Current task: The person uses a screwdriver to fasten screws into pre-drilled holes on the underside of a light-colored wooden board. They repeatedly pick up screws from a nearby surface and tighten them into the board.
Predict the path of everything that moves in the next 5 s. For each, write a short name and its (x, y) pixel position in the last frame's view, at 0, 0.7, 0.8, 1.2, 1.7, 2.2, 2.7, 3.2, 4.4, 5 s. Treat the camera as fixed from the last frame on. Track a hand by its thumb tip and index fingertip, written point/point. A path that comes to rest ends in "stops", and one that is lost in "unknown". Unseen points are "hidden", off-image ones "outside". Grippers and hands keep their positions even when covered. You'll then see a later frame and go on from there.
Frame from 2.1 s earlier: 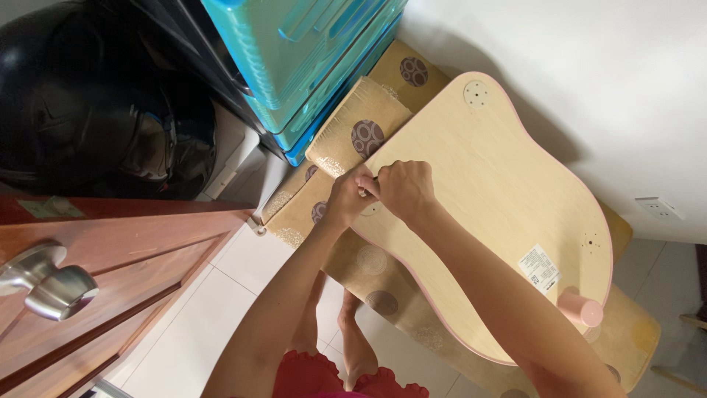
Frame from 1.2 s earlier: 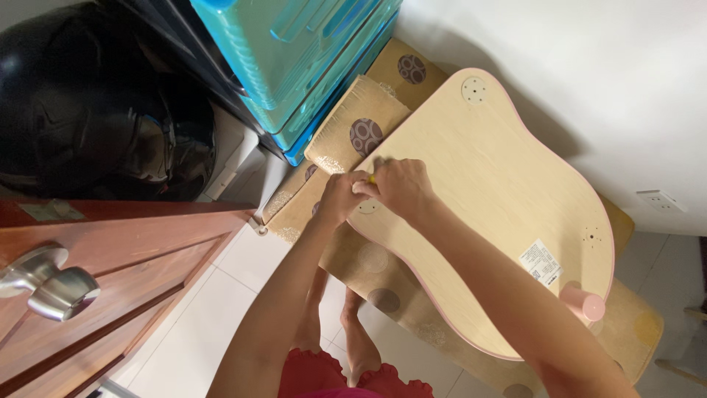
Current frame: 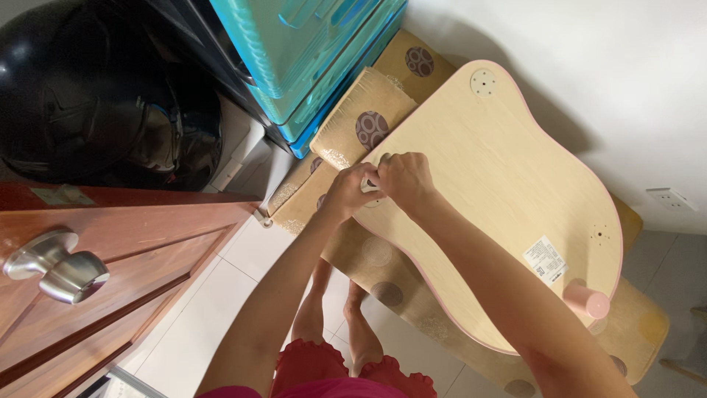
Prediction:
left hand: (381, 195)/(377, 179) (376, 189)/(372, 175) (377, 190)/(374, 174) (377, 193)/(377, 178) (375, 191)/(375, 180) (377, 194)/(372, 179) (372, 196)/(369, 189) (368, 186)/(367, 175) (364, 187)/(361, 183) (368, 192)/(368, 186)
right hand: (365, 175)/(390, 175) (374, 184)/(374, 166) (369, 185)/(383, 172) (376, 184)/(376, 170) (366, 183)/(387, 177) (367, 182)/(389, 179) (371, 185)/(384, 181) (359, 185)/(376, 181) stops

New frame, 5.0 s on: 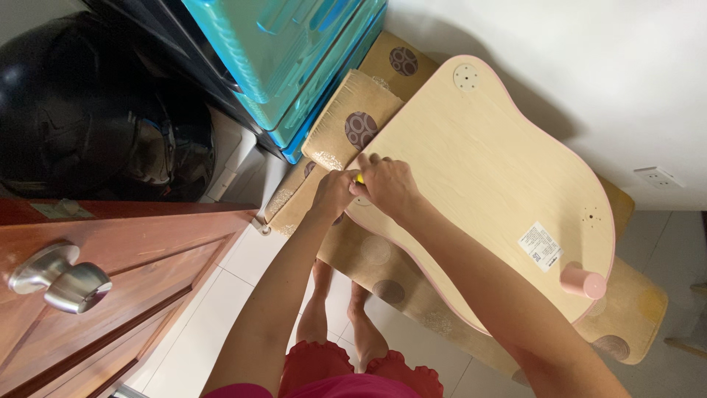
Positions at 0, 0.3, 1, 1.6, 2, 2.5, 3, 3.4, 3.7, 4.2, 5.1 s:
black and yellow screwdriver: (360, 178) (356, 184) (366, 190) (421, 145) (416, 138) (456, 146) (524, 198) (557, 206) (568, 211) (536, 193) (457, 243)
small metal screw: hidden hidden hidden hidden hidden outside hidden hidden hidden outside (407, 149)
left hand: (360, 186)/(361, 181) (362, 191)/(355, 184) (353, 206)/(353, 180) outside outside outside unknown
right hand: (354, 182)/(370, 173) (362, 189)/(364, 176) (362, 191)/(380, 189) (450, 164)/(444, 153) (445, 179)/(410, 162) (467, 207)/(455, 157) (533, 254)/(521, 205) (563, 262)/(552, 213) (573, 268)/(559, 217) (535, 241)/(526, 201) (456, 276)/(469, 250)

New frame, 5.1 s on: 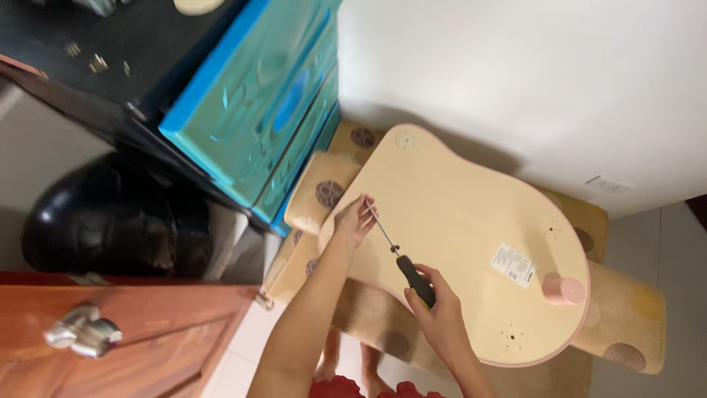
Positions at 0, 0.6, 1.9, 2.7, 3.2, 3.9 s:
black and yellow screwdriver: (403, 263) (382, 260) (349, 237) (354, 229) stops
small metal screw: (366, 200) (362, 251) hidden hidden hidden hidden
left hand: (362, 195)/(367, 198) (365, 256)/(367, 250) (366, 242)/(358, 236) (362, 236)/(356, 229) stops
right hand: (408, 291)/(416, 267) (391, 275)/(389, 260) (348, 236)/(354, 226) (351, 235)/(366, 226) (356, 234)/(364, 224) (354, 239)/(362, 223)

